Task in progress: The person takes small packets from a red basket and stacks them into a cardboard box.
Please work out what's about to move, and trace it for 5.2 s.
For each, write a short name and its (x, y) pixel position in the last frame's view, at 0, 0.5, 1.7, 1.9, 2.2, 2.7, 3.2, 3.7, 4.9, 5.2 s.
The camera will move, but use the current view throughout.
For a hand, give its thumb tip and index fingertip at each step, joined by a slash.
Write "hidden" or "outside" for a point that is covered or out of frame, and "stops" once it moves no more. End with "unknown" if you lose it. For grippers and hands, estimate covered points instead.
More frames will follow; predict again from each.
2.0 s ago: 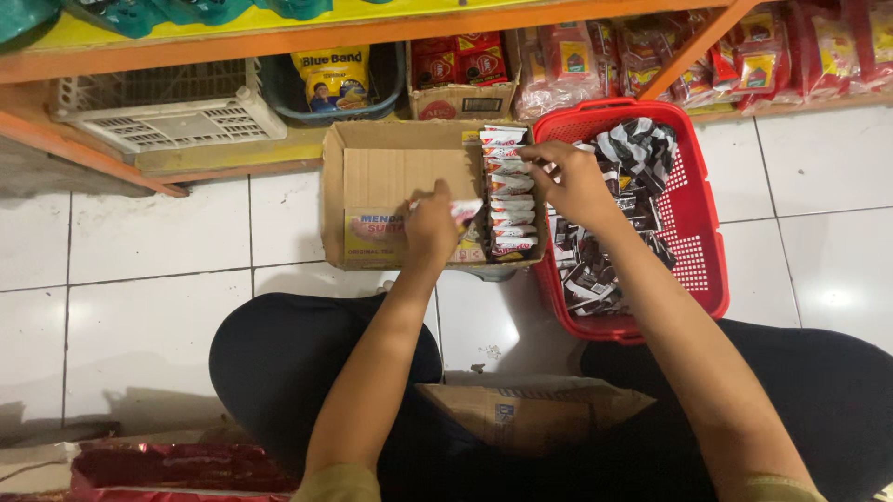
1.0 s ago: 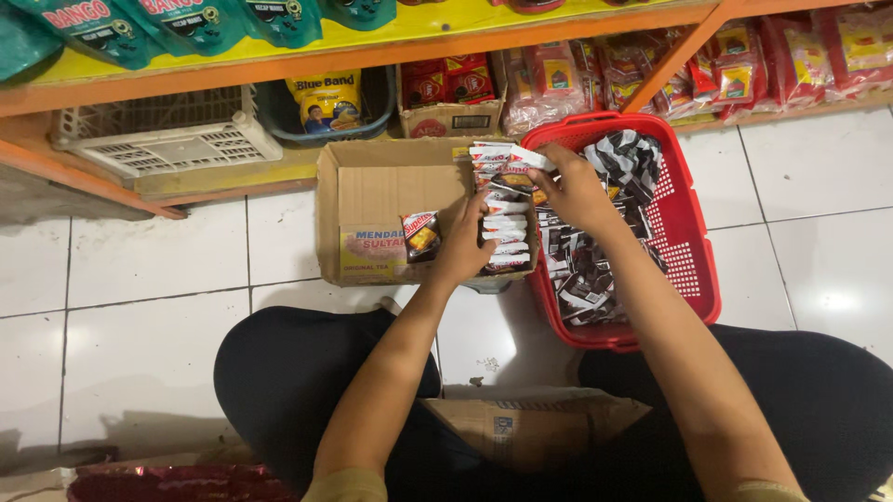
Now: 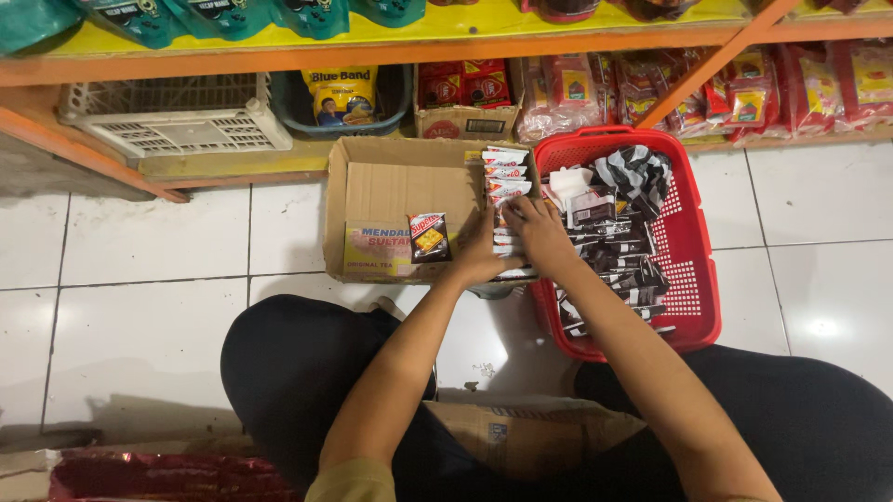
white and brown Superco packet: (428, 237) (428, 237) (524, 182) (559, 156) (553, 140) (531, 154) (506, 172) hidden hidden hidden
white and brown Superco packet: hidden hidden hidden hidden hidden hidden hidden hidden (611, 199) (582, 156)
left hand: (520, 263)/(485, 203) (502, 206)/(487, 181) (508, 192)/(498, 151) (493, 160)/(479, 144) (503, 178)/(492, 162) (497, 173)/(488, 161) (494, 185)/(484, 164) (481, 174)/(476, 164) (564, 229)/(574, 197) (524, 193)/(518, 169)
right hand: (523, 240)/(505, 208) (547, 207)/(530, 165) (522, 196)/(523, 174) (562, 167)/(574, 144) (561, 147)/(564, 126) (542, 158)/(542, 137) (534, 196)/(520, 156) (497, 206)/(509, 165) (607, 218)/(594, 208) (604, 171)/(599, 165)

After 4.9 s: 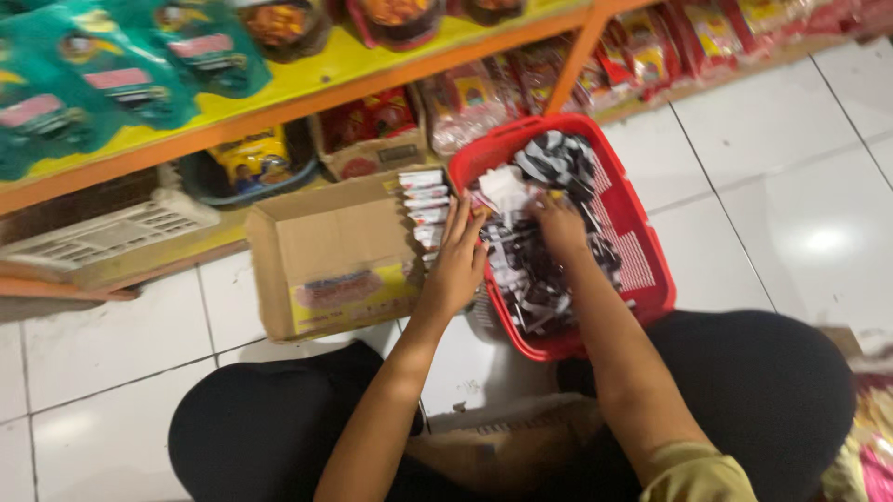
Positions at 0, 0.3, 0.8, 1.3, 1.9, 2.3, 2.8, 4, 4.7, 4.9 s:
white and brown Superco packet: (541, 199) (496, 168) (444, 209) (459, 196) (442, 229) (440, 232) (441, 232) (431, 248) hidden hidden
left hand: (485, 249)/(485, 215) (437, 223)/(427, 202) (436, 223)/(419, 197) (430, 242)/(422, 246) (429, 251)/(421, 229) (421, 242)/(419, 231) (433, 251)/(425, 237) (409, 245)/(410, 230) (395, 218)/(393, 198) (399, 211)/(397, 195)
right hand: (543, 219)/(529, 211) (520, 178)/(515, 173) (441, 222)/(443, 190) (456, 203)/(469, 182) (440, 240)/(444, 222) (443, 244)/(438, 225) (449, 236)/(441, 223) (452, 258)/(431, 247) (458, 215)/(453, 180) (453, 211)/(456, 176)

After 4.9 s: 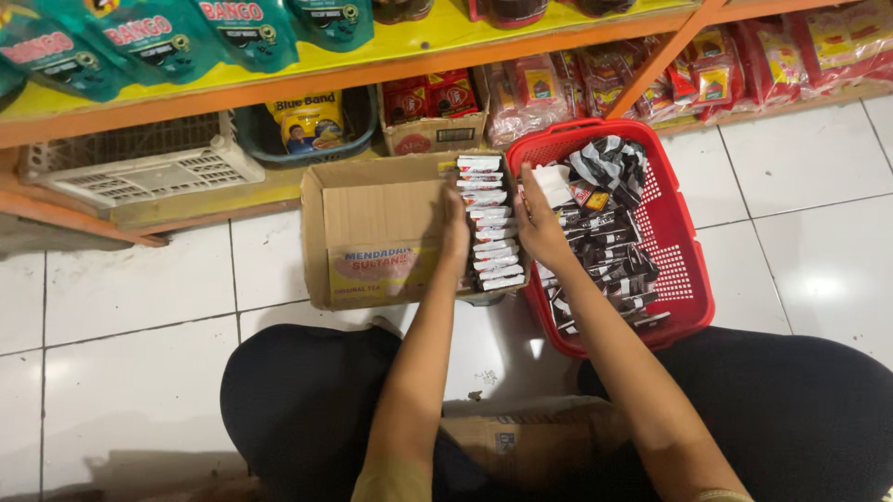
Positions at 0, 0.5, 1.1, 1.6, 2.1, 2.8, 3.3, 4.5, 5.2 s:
bunch of Superco packets: hidden hidden hidden hidden hidden (659, 215) (658, 218) (428, 207) (427, 227)
left hand: (456, 193)/(452, 178) (461, 187)/(469, 168) (488, 210)/(473, 185) (577, 253)/(587, 215) (569, 262)/(563, 226) (580, 306)/(605, 270) (587, 287)/(591, 286) (380, 235)/(365, 233) (387, 239)/(376, 241)
right hand: (515, 199)/(524, 165) (516, 196)/(514, 170) (535, 215)/(545, 187) (559, 234)/(564, 209) (557, 247)/(553, 224) (660, 226)/(674, 220) (661, 225)/(673, 220) (460, 206)/(460, 193) (458, 231)/(457, 222)

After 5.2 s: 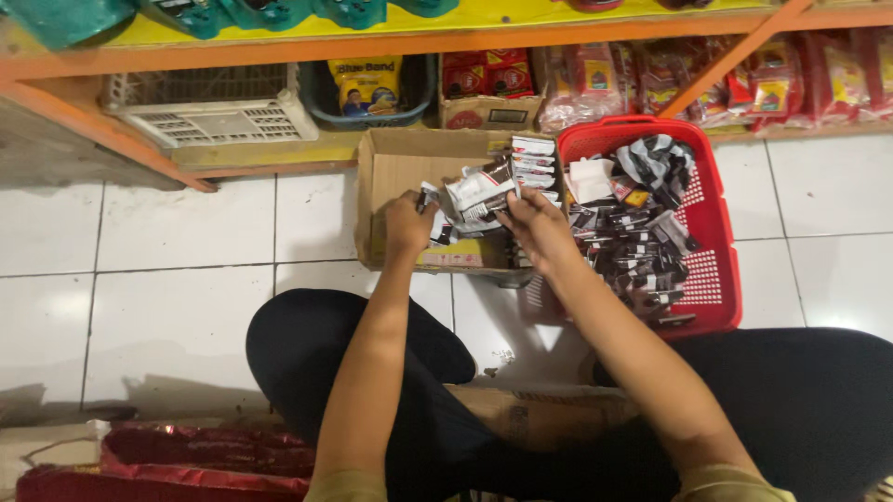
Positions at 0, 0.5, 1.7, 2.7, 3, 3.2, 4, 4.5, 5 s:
bunch of Superco packets: (481, 192) (467, 206) (424, 171) (430, 156) (437, 167) (440, 164) (472, 177) (412, 160) (416, 157)
white and brown Superco packet: hidden hidden hidden (516, 156) (500, 136) (496, 144) (488, 139) (488, 139) hidden
white and brown Superco packet: hidden hidden hidden hidden hidden hidden (484, 162) (549, 101) (490, 157)
white and brown Superco packet: (437, 216) (433, 240) stops
left hand: (437, 202)/(425, 203) (422, 188)/(409, 191) (442, 187)/(411, 162) (451, 174)/(441, 154) (456, 182)/(441, 161) (456, 182)/(436, 164) (488, 179)/(464, 149) (422, 148)/(400, 142) (425, 147)/(408, 139)
right hand: (513, 200)/(511, 191) (496, 208)/(497, 199) (491, 213)/(484, 203) (520, 167)/(530, 153) (498, 146)/(500, 129) (493, 152)/(492, 137) (492, 167)/(486, 158) (553, 111)/(573, 74) (507, 167)/(506, 137)

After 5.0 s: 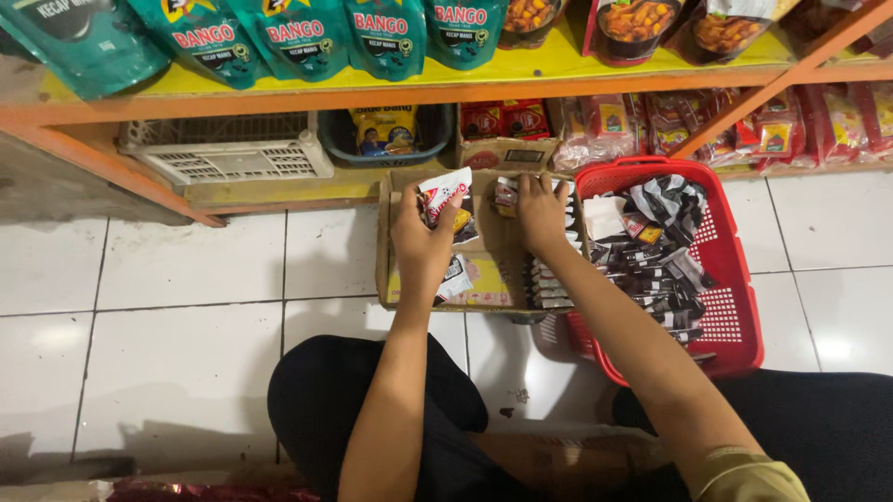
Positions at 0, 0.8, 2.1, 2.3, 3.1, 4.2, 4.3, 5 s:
bunch of Superco packets: (448, 204) (451, 205) (501, 225) (484, 224) (448, 203) (478, 220) (489, 225) (507, 207)
white and brown Superco packet: hidden hidden (509, 211) (533, 203) (506, 203) hidden hidden hidden
left hand: (458, 195)/(439, 185) (462, 197)/(443, 185) (501, 220)/(493, 203) (484, 213)/(488, 195) (442, 190)/(441, 178) (470, 206)/(469, 195) (484, 217)/(482, 203) (472, 209)/(467, 203)
right hand: (525, 206)/(524, 177) (512, 204)/(509, 174) (511, 233)/(515, 205) (535, 215)/(547, 185) (515, 216)/(504, 197) (520, 190)/(527, 178) (520, 204)/(518, 179) (517, 214)/(513, 205)

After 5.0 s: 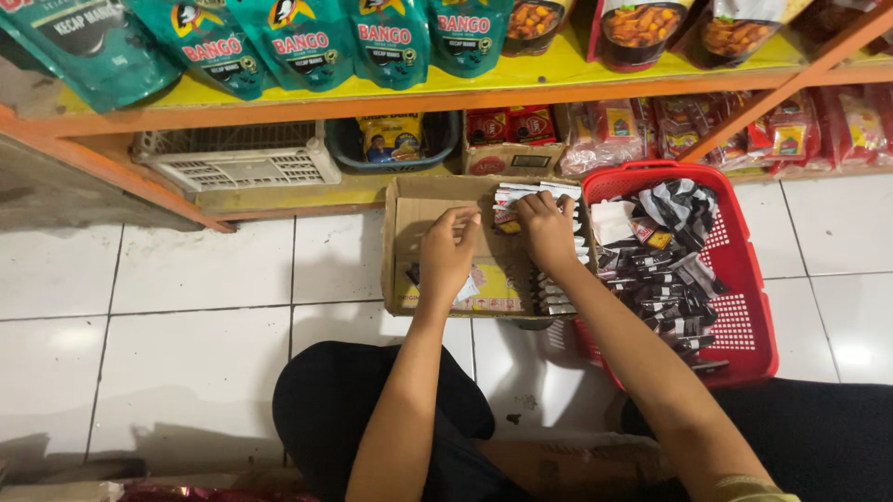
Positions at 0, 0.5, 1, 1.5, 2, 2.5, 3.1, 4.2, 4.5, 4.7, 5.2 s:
white and brown Superco packet: (465, 286) (471, 277) (520, 245) (563, 244) (531, 227) (513, 218) (515, 221) hidden hidden hidden hidden
white and brown Superco packet: (414, 273) (414, 273) (414, 273) (414, 273) (414, 273) (451, 266) (485, 257) (535, 234) (529, 234) (512, 236) (510, 235)
left hand: (477, 216)/(473, 210) (460, 269)/(459, 252) (511, 250)/(498, 230) (507, 233)/(522, 210) (512, 227)/(503, 206) (444, 272)/(429, 247) (476, 266)/(467, 250) (503, 219)/(501, 217) (483, 218)/(483, 217) (489, 251)/(476, 225) (501, 259)/(481, 201)
right hand: (524, 220)/(520, 212) (521, 225)/(531, 200) (558, 236)/(547, 235) (581, 250)/(583, 212) (542, 241)/(554, 226) (520, 239)/(515, 218) (514, 237)/(524, 213) (539, 249)/(545, 230) (538, 245)/(551, 221) (527, 249)/(515, 232) (530, 243)/(521, 196)

